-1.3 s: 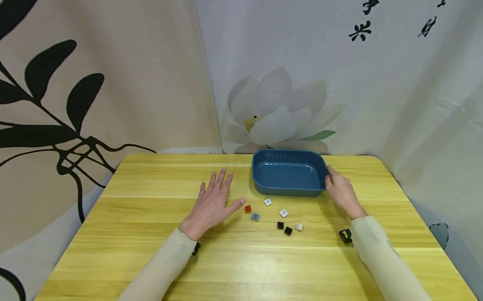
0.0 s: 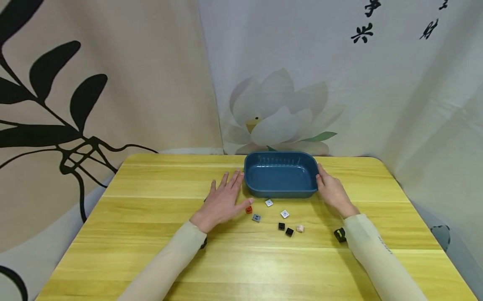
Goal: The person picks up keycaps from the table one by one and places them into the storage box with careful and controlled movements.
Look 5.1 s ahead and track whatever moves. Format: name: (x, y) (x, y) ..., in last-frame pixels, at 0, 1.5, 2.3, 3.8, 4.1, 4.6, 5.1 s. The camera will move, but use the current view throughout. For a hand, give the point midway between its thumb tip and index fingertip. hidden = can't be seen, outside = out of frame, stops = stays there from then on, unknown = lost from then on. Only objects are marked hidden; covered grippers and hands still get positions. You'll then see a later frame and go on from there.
black keycap: (207, 200) (207, 200) (207, 200) (263, 175) (268, 175) (266, 178) (264, 181)
left hand: (242, 185) (206, 199) (204, 202) (259, 177) (262, 179) (262, 176) (260, 171)

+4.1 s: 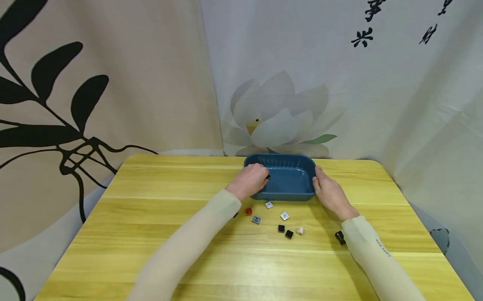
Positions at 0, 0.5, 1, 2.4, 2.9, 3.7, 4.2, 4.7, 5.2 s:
white keycap: (217, 197) (217, 197) (217, 197) (217, 197) (217, 197) (215, 197) (225, 189) (243, 182) (258, 179)
left hand: (263, 181) (262, 178) (261, 172) (218, 194) (217, 200) (213, 199) (223, 189) (241, 183) (257, 181)

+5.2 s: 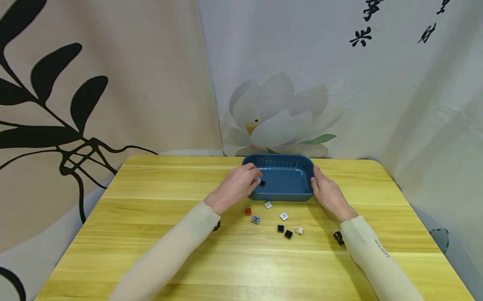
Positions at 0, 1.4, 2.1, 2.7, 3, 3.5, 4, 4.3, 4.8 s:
white keycap: (257, 179) (264, 187) stops
left hand: (256, 181) (262, 186) (254, 177) (237, 176) (231, 179) (228, 190) (228, 197) (225, 201) (220, 204)

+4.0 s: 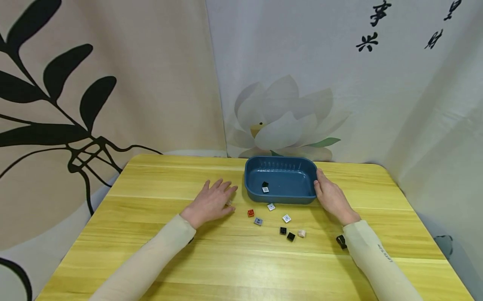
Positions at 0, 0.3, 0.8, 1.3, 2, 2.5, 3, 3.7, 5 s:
pale pink keycap: (229, 203) (229, 203) hidden hidden (245, 192) (252, 190) (259, 183) hidden hidden
left hand: (231, 198) (228, 202) (224, 205) (223, 203) (242, 194) (249, 191) (256, 184) (258, 182) (260, 180)

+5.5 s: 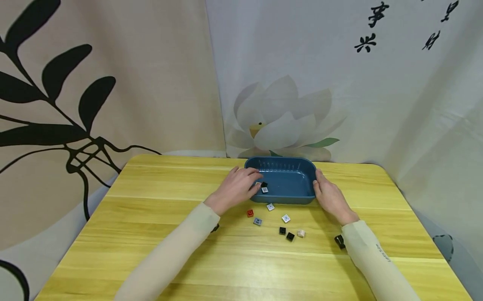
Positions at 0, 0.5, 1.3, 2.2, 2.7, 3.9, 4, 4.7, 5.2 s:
left hand: (256, 182) (252, 187) (250, 211) (252, 219) (249, 220) (240, 216) (241, 216) (262, 200) (275, 184)

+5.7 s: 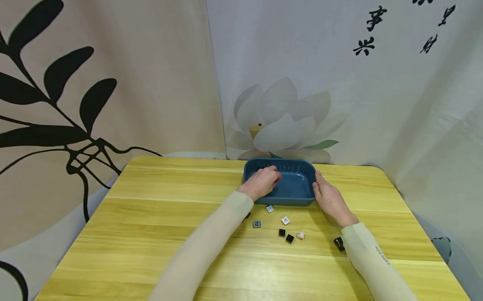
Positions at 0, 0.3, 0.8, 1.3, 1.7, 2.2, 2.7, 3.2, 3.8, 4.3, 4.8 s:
left hand: (275, 182) (274, 186) (275, 188) (265, 176) (252, 174) unknown

